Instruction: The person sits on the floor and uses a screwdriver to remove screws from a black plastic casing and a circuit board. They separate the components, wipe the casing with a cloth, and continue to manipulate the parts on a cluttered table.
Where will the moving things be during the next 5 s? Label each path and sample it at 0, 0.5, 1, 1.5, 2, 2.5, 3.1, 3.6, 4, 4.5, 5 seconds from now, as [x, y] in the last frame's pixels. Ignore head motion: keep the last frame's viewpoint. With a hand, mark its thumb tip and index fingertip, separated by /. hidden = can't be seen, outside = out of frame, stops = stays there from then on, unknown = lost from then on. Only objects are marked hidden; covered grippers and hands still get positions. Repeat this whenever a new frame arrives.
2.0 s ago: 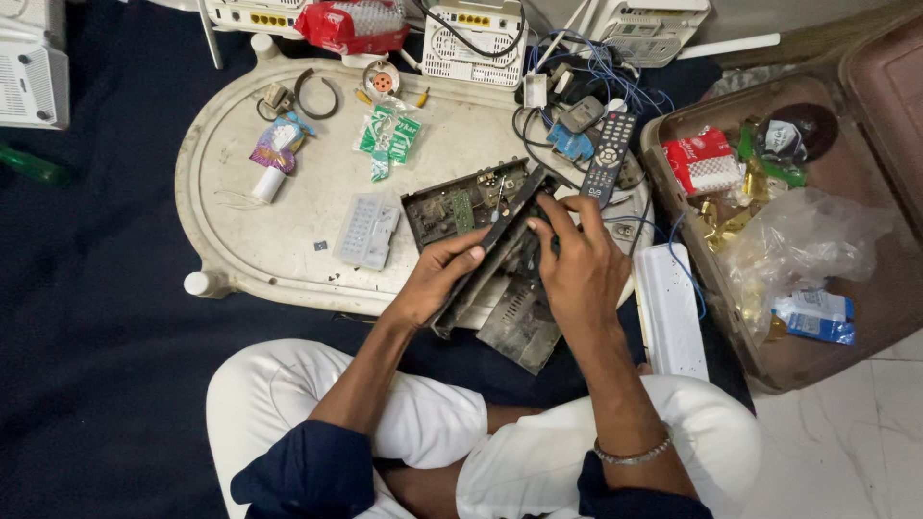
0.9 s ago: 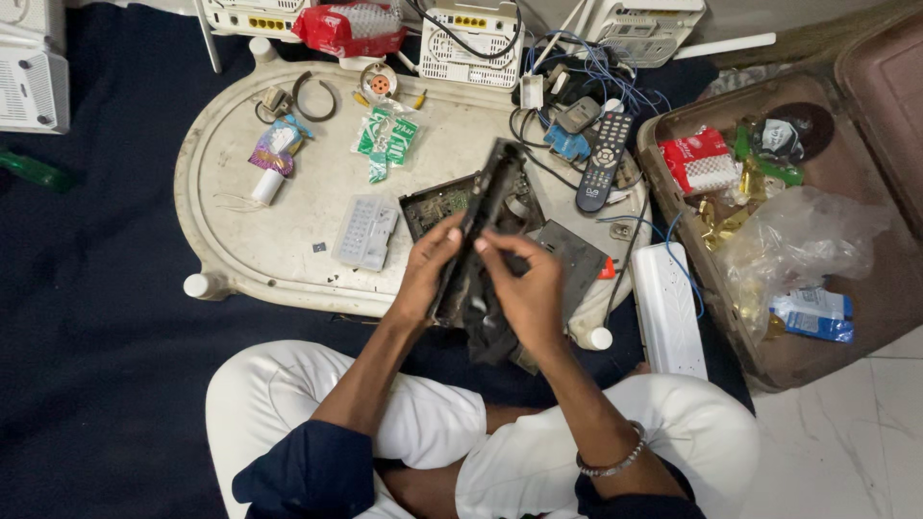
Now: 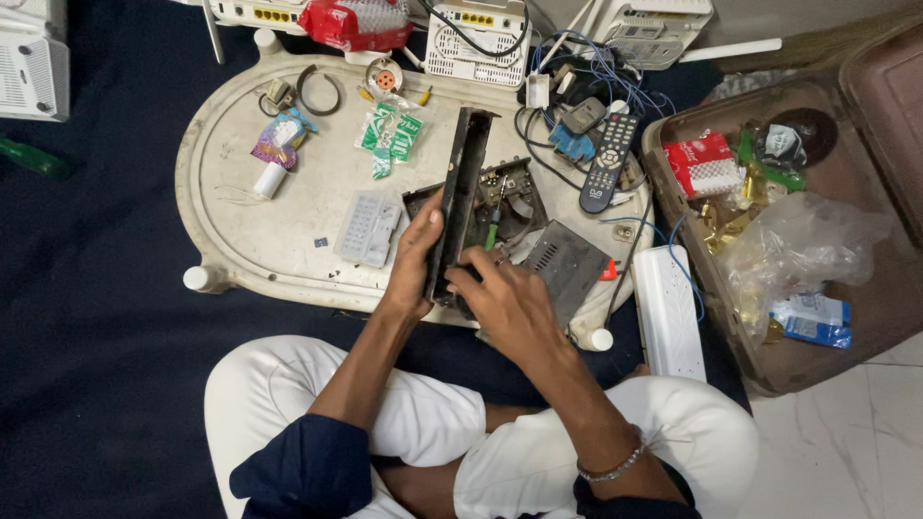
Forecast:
long black plastic casing panel: [459, 206] [451, 203] [456, 204] [449, 200] [449, 199] [445, 199] [444, 210] [453, 179] [462, 207] [458, 209] [448, 191]
dark cleaning cloth: [473, 306] [465, 278] [467, 278] [480, 333] [472, 277] [496, 299] [488, 332] [473, 295] [476, 311] [478, 308] [469, 306]
left hand: [437, 212]/[455, 187] [426, 208]/[449, 187] [435, 211]/[452, 190] [427, 209]/[445, 188] [427, 210]/[441, 187] [420, 209]/[437, 184] [461, 222]/[427, 190] [409, 215]/[412, 201] [415, 214]/[419, 203] [432, 216]/[427, 207] [445, 219]/[436, 207]
right hand: [455, 289]/[449, 271] [460, 300]/[452, 292] [466, 302]/[449, 293] [452, 274]/[455, 264] [469, 302]/[453, 283] [522, 241]/[520, 234] [450, 290]/[469, 260] [467, 246]/[471, 234] [478, 242]/[479, 247] [480, 245]/[475, 259] [470, 249]/[472, 240]

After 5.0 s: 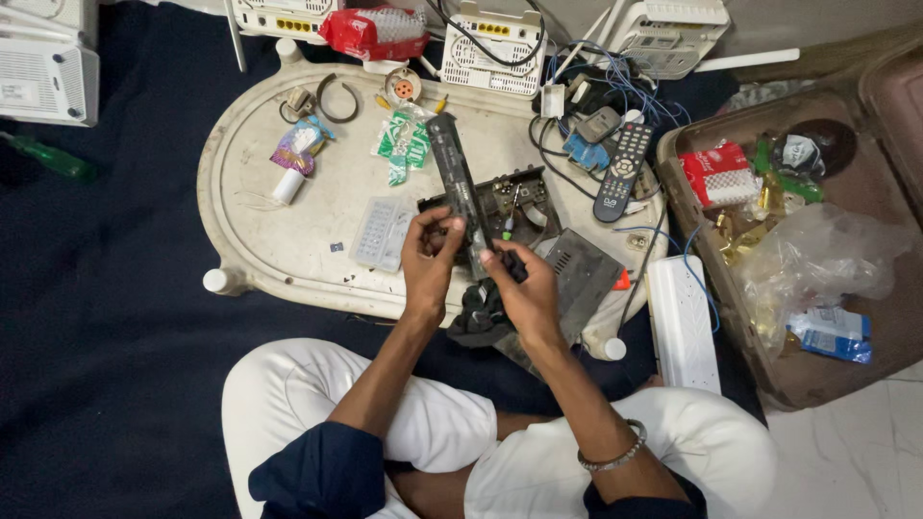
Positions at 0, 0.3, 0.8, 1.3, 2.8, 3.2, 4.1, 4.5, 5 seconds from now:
long black plastic casing panel: [461, 198] [495, 199] [470, 200] [502, 199] [472, 155] stops
dark cleaning cloth: [482, 311] [484, 312] [479, 324] [488, 322] [555, 251] [555, 257] [533, 288] [537, 272] [525, 272]
narrow green and orange circuit board: hidden hidden hidden hidden [482, 229] [486, 226] [509, 226] [514, 239] [512, 237]
left hand: [459, 225]/[450, 212] [435, 216]/[438, 214] [457, 224]/[458, 222] [442, 219]/[468, 226] [490, 263]/[469, 246] [483, 255]/[469, 243] [498, 267]/[502, 232] [508, 294]/[507, 228] [488, 282]/[497, 232]
right hand: [484, 254]/[486, 245] [496, 247]/[490, 251] [476, 264]/[475, 265] [479, 255]/[484, 252] [571, 248]/[608, 214] [572, 247]/[588, 229] [540, 238]/[553, 233] [549, 232]/[565, 221] [529, 236]/[539, 212]

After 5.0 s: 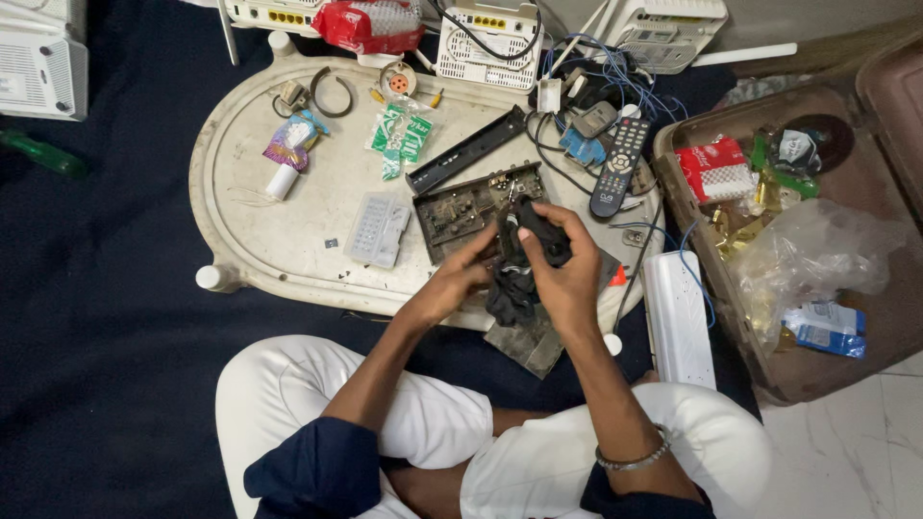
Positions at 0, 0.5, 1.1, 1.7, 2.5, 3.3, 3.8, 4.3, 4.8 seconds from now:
dark cleaning cloth: [519, 268] [512, 281] [498, 278] [501, 263] [511, 281] [514, 281] [519, 271] [511, 269] [512, 279]
narrow green and orange circuit board: [506, 234] [489, 240] [489, 239] [483, 240] [487, 243] [492, 243] [494, 242] [487, 235] [489, 236]
left hand: [482, 279]/[491, 228] [480, 240]/[492, 215] [484, 245]/[484, 210] [486, 254]/[490, 212] [482, 248]/[480, 206] [485, 249]/[484, 208] [491, 252]/[489, 211] [486, 240]/[483, 201] [479, 235]/[477, 196]
right hand: [523, 232]/[533, 208] [530, 248]/[530, 232] [509, 258]/[500, 235] [479, 275]/[494, 231] [516, 268]/[502, 231] [519, 263]/[506, 230] [523, 246]/[527, 221] [516, 270]/[506, 229] [502, 271]/[498, 236]

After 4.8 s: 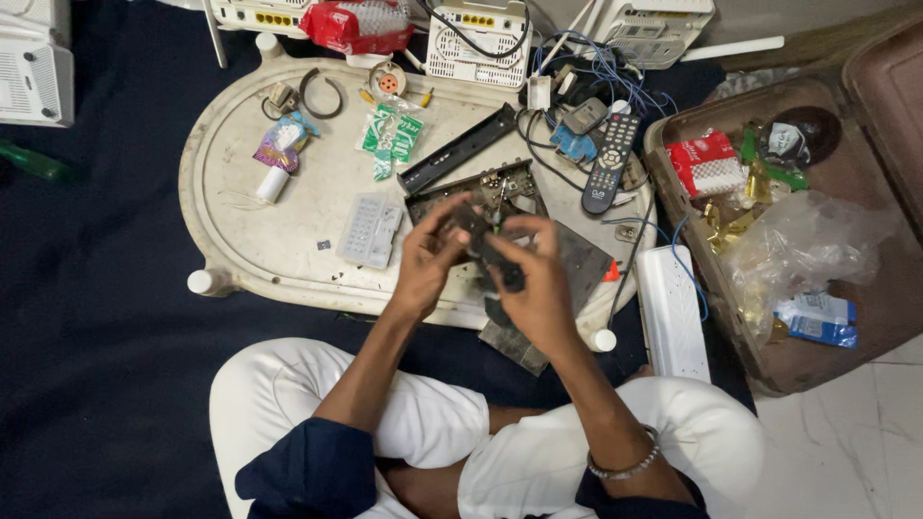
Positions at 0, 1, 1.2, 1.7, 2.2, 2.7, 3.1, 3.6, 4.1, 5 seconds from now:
dark cleaning cloth: [502, 277] [509, 312] [504, 310] [505, 275] [514, 281] [507, 288] [499, 266] [549, 263] [572, 254] [508, 286]
narrow green and orange circuit board: [479, 235] [456, 221] [464, 213] [465, 215] [466, 217] [473, 215] [476, 217] [508, 220] [482, 211] [485, 212]
left hand: [469, 234]/[466, 195] [424, 208]/[440, 181] [480, 245]/[465, 189] [487, 258]/[478, 200] [489, 261]/[480, 204] [476, 254]/[469, 204] [481, 259]/[475, 206] [508, 268]/[496, 221] [489, 253]/[473, 208] [491, 258]/[475, 219]
right hand: [492, 269]/[487, 234] [492, 258]/[494, 264] [502, 250]/[497, 257] [501, 267]/[494, 241] [502, 272]/[492, 244] [504, 283]/[484, 246] [490, 284]/[493, 229] [569, 241]/[590, 217] [609, 238]/[630, 216] [513, 267]/[501, 232]

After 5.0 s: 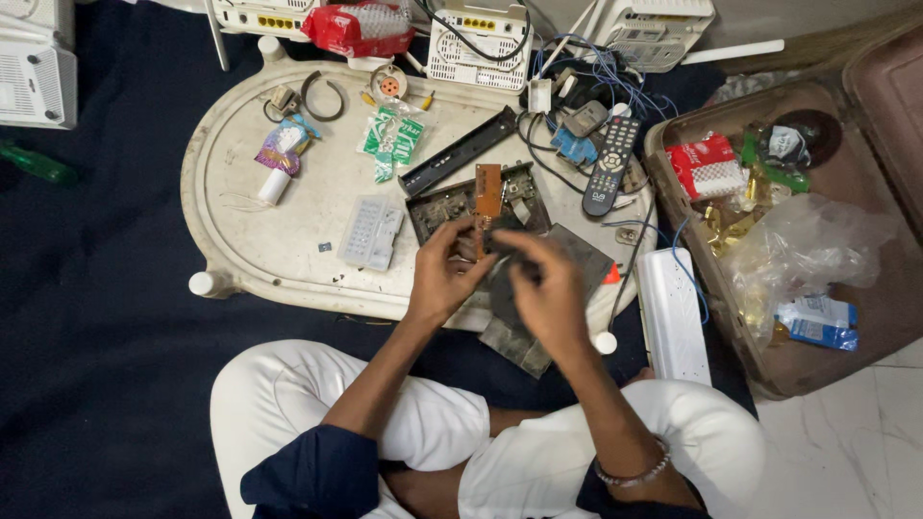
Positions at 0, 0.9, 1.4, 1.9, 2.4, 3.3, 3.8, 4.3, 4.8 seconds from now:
dark cleaning cloth: [511, 285] [498, 267] [520, 280] [516, 284] [518, 290] [515, 291] [536, 286] [531, 303] [529, 296]
narrow green and orange circuit board: [487, 212] [450, 205] [465, 208] [484, 211] [492, 219] [492, 216] [484, 218] [474, 211] [480, 202]
left hand: [493, 258]/[477, 219] [464, 228]/[457, 224] [480, 237]/[470, 228] [487, 250]/[484, 235] [492, 253]/[490, 246] [489, 250]/[489, 239] [478, 240]/[482, 231] [470, 234]/[474, 217] [497, 253]/[487, 238]
right hand: [515, 267]/[503, 232] [511, 293]/[483, 257] [550, 244]/[545, 234] [500, 250]/[511, 239] [504, 246]/[513, 227] [508, 250]/[508, 226] [564, 237]/[562, 213] [504, 259]/[506, 242] [517, 245]/[519, 235]

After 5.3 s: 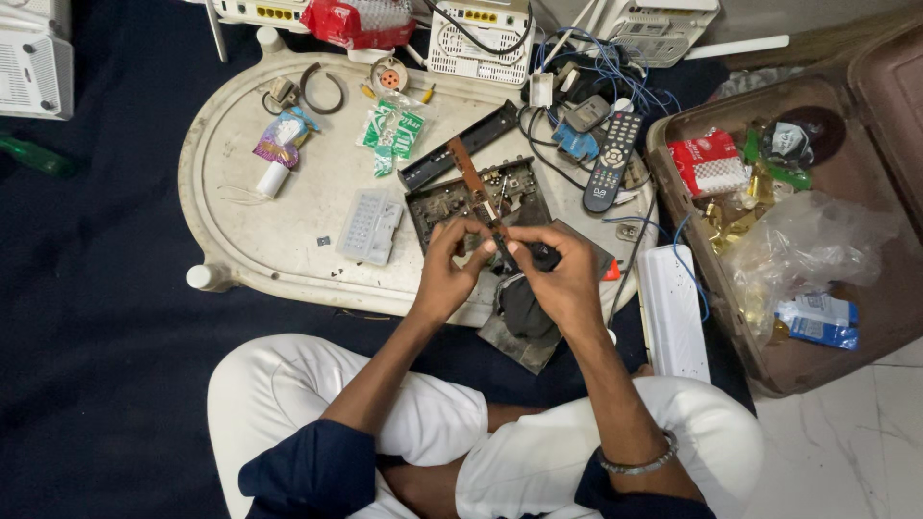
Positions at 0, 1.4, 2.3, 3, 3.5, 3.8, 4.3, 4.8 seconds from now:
dark cleaning cloth: [526, 296] [513, 295] [512, 293] [506, 294] [507, 297] [508, 301] stops
narrow green and orange circuit board: [477, 195] [491, 188] [484, 189] [508, 183] [483, 205] [489, 199] [504, 197] [531, 202]
left hand: [496, 246]/[488, 240] [499, 245]/[488, 231] [494, 246]/[490, 232] [493, 244]/[491, 229] [484, 253]/[483, 244] [483, 244]/[483, 237] [488, 244]/[486, 234] [497, 250]/[497, 221]

